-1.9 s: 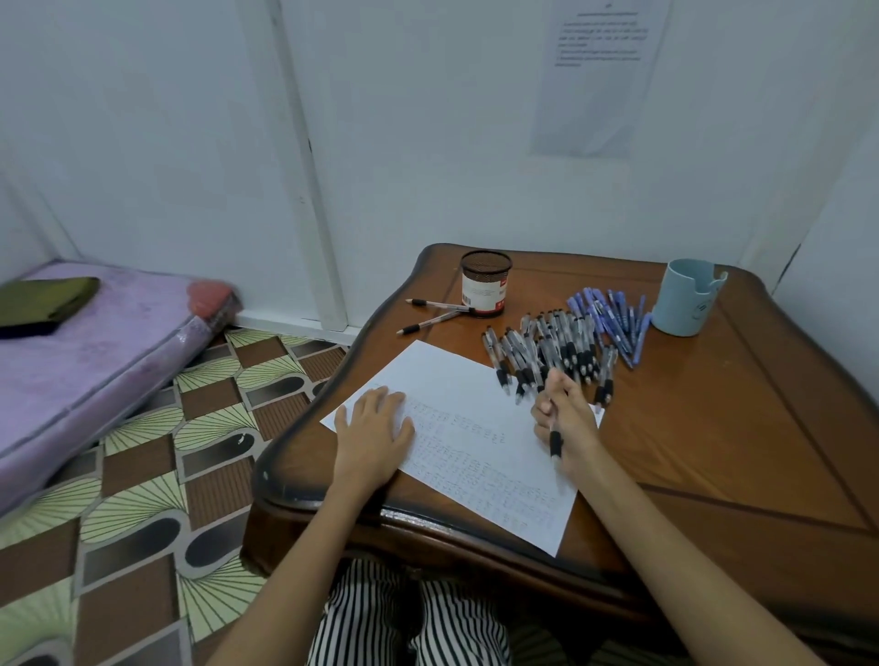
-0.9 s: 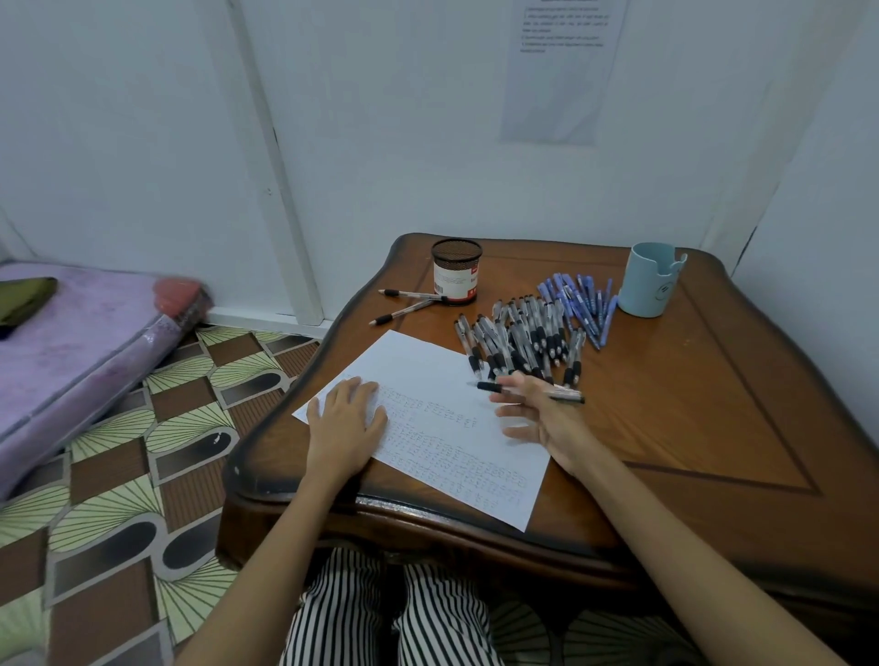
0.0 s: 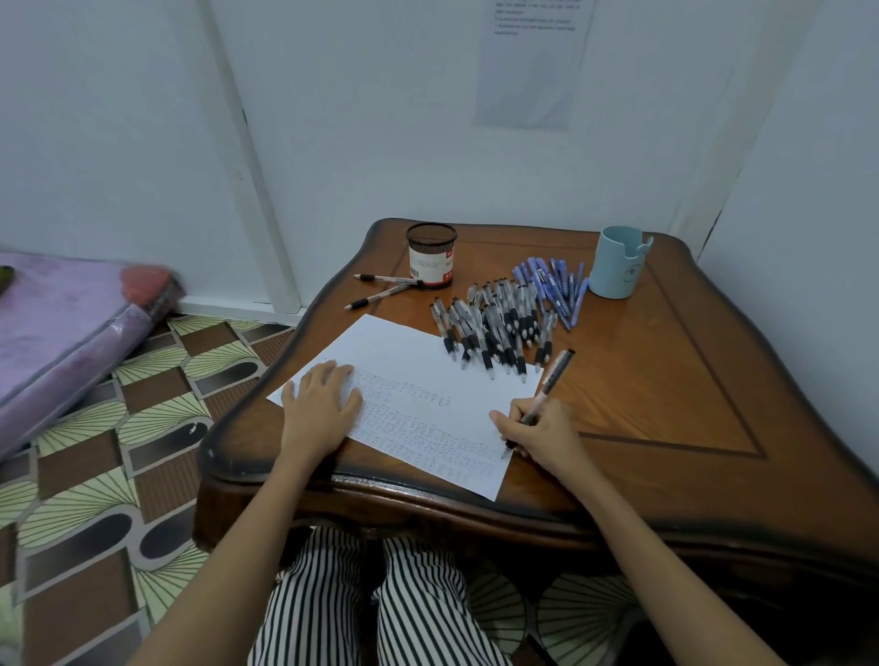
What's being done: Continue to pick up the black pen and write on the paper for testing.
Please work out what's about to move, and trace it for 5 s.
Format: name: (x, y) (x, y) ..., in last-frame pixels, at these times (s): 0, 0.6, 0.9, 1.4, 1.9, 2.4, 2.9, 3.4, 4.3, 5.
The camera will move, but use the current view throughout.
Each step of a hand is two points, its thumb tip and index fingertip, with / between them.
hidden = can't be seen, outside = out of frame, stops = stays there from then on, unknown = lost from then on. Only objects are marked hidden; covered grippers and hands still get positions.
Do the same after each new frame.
black-grip clear pen: (540, 398) (542, 395) (539, 394) (538, 392) (536, 400) (520, 408) (506, 415) (519, 428) (476, 304) hidden
left hand: (356, 386)/(350, 362) (357, 385)/(349, 362) (357, 385)/(349, 361) (355, 385)/(349, 362) (357, 385)/(349, 361) (356, 385)/(350, 362) (356, 386)/(350, 362) (356, 385)/(350, 362) (360, 365)/(350, 341) (357, 364)/(353, 355)
right hand: (490, 411)/(517, 441) (496, 408)/(521, 435) (501, 412)/(526, 432) (502, 412)/(527, 429) (512, 383)/(504, 400) (516, 384)/(503, 377) (498, 403)/(506, 356) (506, 391)/(506, 356) (468, 292)/(467, 272) (365, 291)/(359, 284)

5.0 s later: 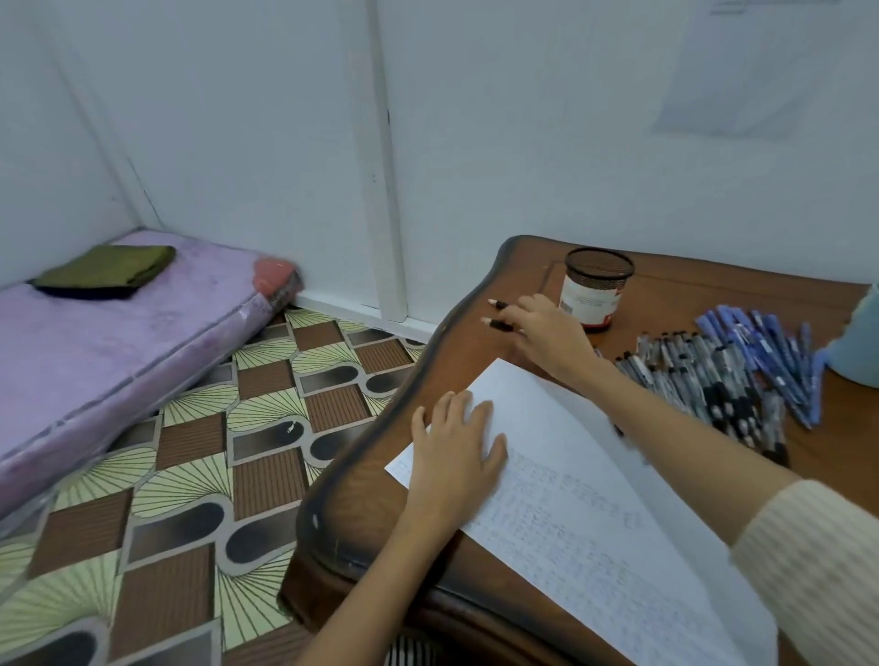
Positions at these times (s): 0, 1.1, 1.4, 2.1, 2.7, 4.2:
black-grip clear pen: (522, 330) (699, 515) (766, 573) (807, 630) (765, 601) (786, 607)
left hand: (500, 428)/(490, 408) (542, 492)/(515, 437) (524, 477)/(509, 428) stops
right hand: (509, 326)/(502, 315) (713, 484)/(713, 448) (742, 516)/(724, 489) (669, 609)/outside (671, 582)/outside (749, 560)/(718, 587)

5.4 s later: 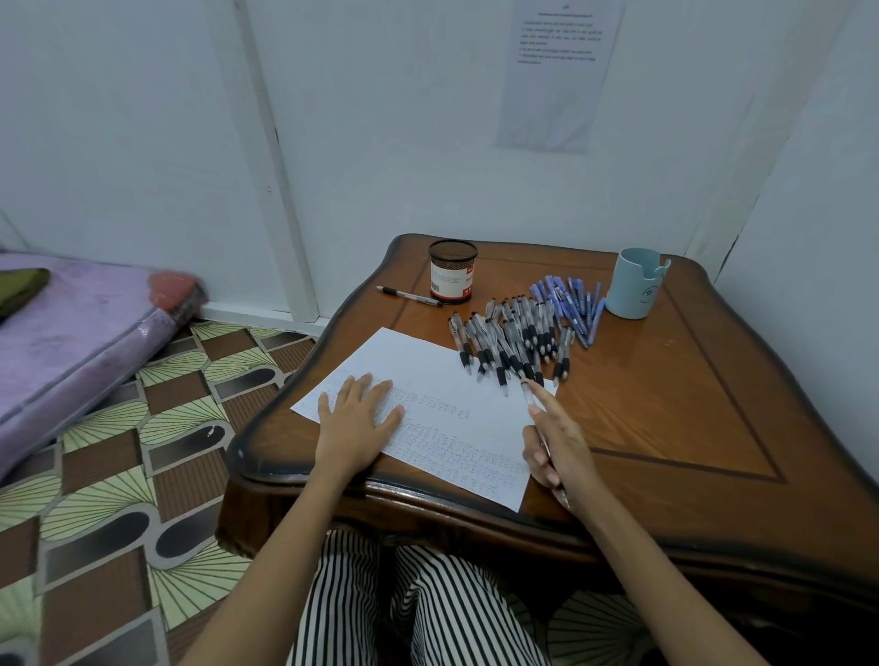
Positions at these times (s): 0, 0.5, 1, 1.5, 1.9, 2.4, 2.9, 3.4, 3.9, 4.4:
black-grip clear pen: (548, 449) (520, 421) (514, 317) hidden hidden hidden hidden hidden hidden hidden
black-grip clear pen: (409, 297) (409, 297) (409, 297) (409, 297) (427, 297) (538, 331) (547, 430) (573, 440) (549, 425) (549, 425)
left hand: (398, 403)/(388, 375) (397, 401)/(388, 380) (383, 360)/(377, 340) (380, 357)/(374, 338) (380, 362)/(386, 359) (423, 393)/(430, 378) (432, 416)/(437, 393) (432, 414)/(437, 392) (426, 411)/(428, 388) (426, 411)/(425, 388)
right hand: (528, 408)/(520, 376) (508, 396)/(509, 372) (505, 303)/(511, 288) (428, 301)/(426, 292) (446, 296)/(447, 288) (552, 304)/(553, 297) (568, 387)/(566, 379) (566, 379)/(556, 391) (555, 397)/(516, 418) (481, 448)/(514, 470)

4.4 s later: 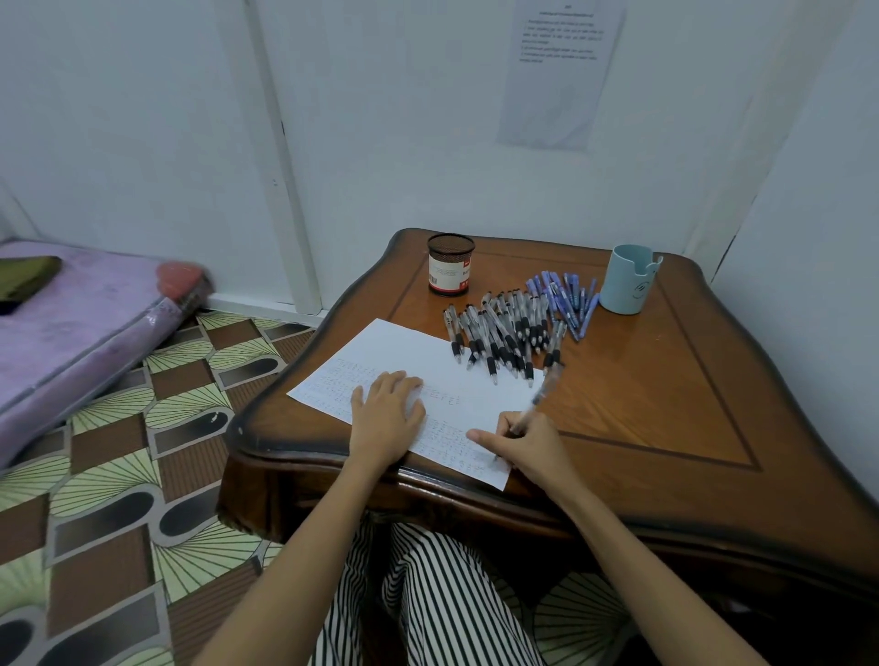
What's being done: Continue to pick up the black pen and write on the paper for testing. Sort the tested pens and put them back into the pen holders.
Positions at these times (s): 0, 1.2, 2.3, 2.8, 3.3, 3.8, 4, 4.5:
black-grip clear pen: (533, 409) (517, 412) (531, 409) (532, 424) (533, 430) (515, 400) (516, 357) (522, 321)
left hand: (418, 396)/(418, 374) (418, 395)/(418, 374) (418, 396)/(418, 374) (418, 396)/(418, 374) (418, 396)/(418, 375) (419, 397)/(420, 374) (424, 386)/(417, 366) (466, 339)/(458, 325)
right hand: (468, 430)/(498, 451) (481, 429)/(503, 453) (518, 392)/(502, 398) (530, 393)/(516, 376) (530, 394)/(517, 373) (503, 400)/(515, 368) (507, 365)/(519, 339) (513, 324)/(518, 311)

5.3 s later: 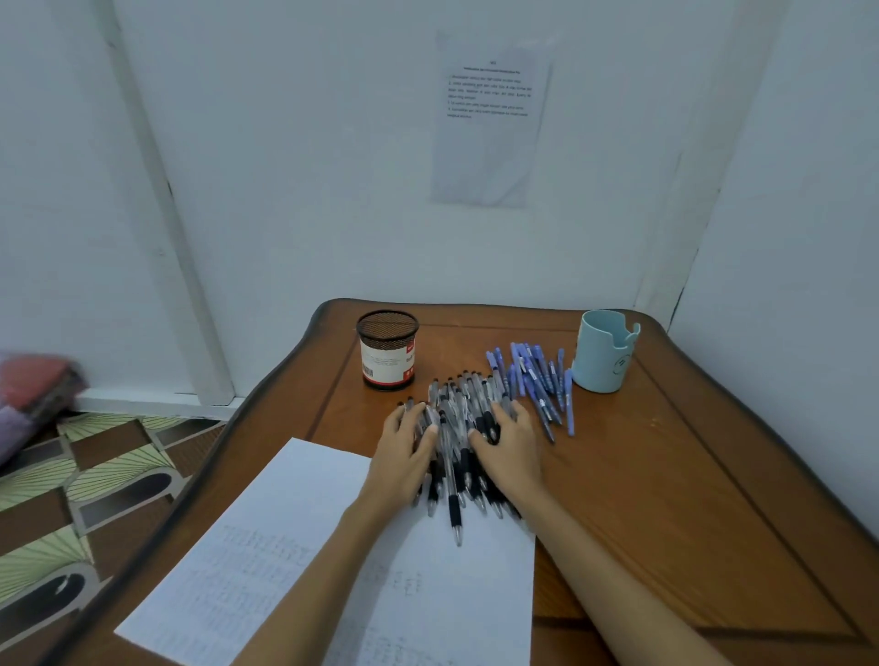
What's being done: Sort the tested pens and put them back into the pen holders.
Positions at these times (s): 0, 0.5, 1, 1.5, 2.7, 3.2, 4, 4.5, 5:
bunch of black pens: (460, 439) (453, 436) (438, 438) (442, 447) (451, 444) stops
bunch of blue pens: (536, 384) (536, 384) (536, 384) (536, 384) (533, 392) (527, 391) (530, 397) (539, 400) (580, 444)
left hand: (432, 421)/(424, 399) (430, 408)/(421, 390) (433, 409)/(427, 399) (427, 413)/(410, 388) (421, 412)/(407, 386) stops
right hand: (470, 427)/(494, 396) (462, 425)/(486, 394) (436, 436)/(448, 393) (493, 411)/(481, 384) (506, 393)/(518, 361) (501, 385)/(509, 366) (502, 393)/(502, 365) (522, 383)/(519, 369) (558, 423)/(555, 403)

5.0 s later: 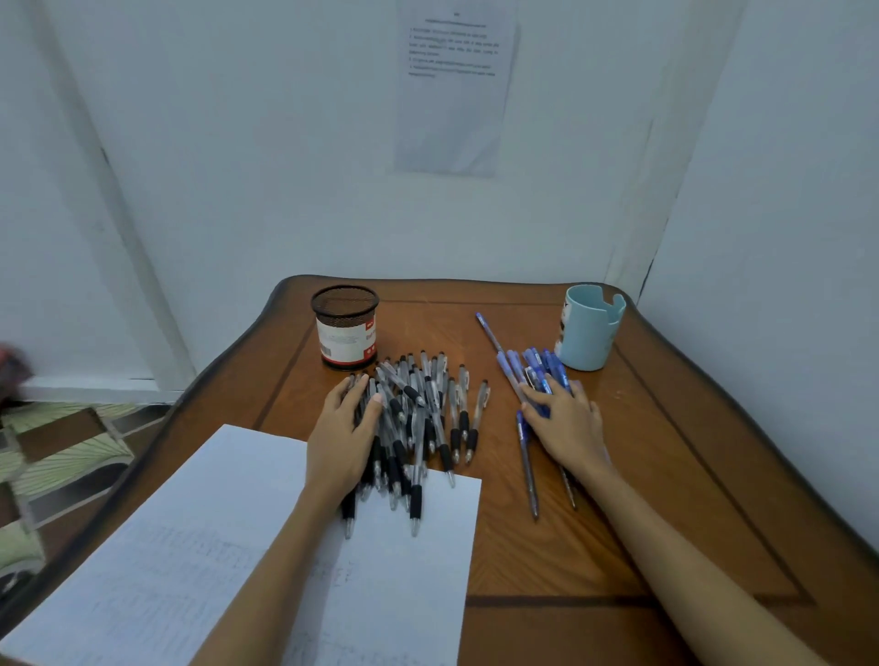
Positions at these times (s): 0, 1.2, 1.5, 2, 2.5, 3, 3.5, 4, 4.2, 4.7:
bunch of blue pens: (545, 419) (566, 450) stops
blue ballpoint pen: (493, 341) (493, 339) (495, 349) (561, 425) hidden hidden hidden hidden hidden hidden
black mesh pen holder: (346, 325) (346, 325) (346, 325) (346, 325) (346, 325) (346, 325) (348, 326) (370, 317) (361, 372) (331, 574)
light blue pen holder: (589, 327) (589, 327) (589, 327) (589, 327) (589, 327) (589, 327) (590, 327) (622, 324) (631, 383) (563, 596)
left hand: (375, 390)/(366, 367) (376, 393)/(367, 365) (375, 393)/(367, 364) (387, 392)/(369, 366) (409, 426)/(390, 387) (366, 357)/(309, 329) (379, 325)/(323, 305) (413, 316)/(355, 285) (422, 383)/(349, 315) (387, 591)/(308, 499)
right hand: (524, 398)/(522, 378) (497, 353)/(492, 340) (511, 354)/(503, 351) (562, 427)/(557, 422) (570, 449)/(569, 448) (571, 350)/(628, 324) (566, 337)/(611, 314) (597, 340)/(642, 300) (604, 412)/(649, 352) (526, 663)/(578, 533)

